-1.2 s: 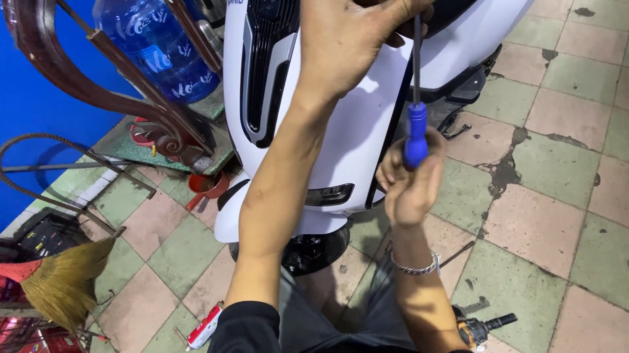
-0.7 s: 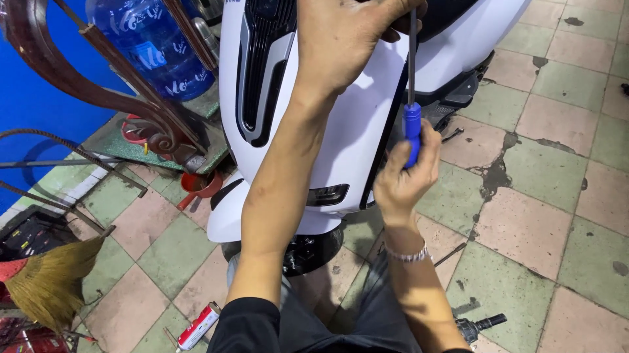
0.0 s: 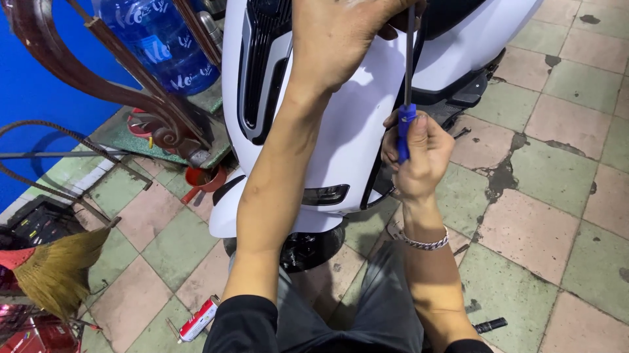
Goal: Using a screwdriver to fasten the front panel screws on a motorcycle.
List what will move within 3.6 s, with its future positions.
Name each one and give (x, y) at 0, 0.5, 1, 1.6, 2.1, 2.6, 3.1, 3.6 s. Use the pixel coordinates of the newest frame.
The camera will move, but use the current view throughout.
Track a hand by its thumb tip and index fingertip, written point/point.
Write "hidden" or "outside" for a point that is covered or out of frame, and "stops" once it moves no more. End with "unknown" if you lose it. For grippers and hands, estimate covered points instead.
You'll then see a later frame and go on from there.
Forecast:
long screwdriver with blue handle: (408, 86) (401, 109) (395, 221) (487, 261) outside outside outside outside
left hand: outside/(412, 0) (416, 75)/(401, 77) (401, 139)/(393, 145) (351, 142)/(351, 157) (465, 320)/(424, 301) outside/(593, 212) outside outside
right hand: (419, 119)/(388, 127) (386, 175)/(380, 177) (371, 223)/(371, 251) outside outside outside outside outside

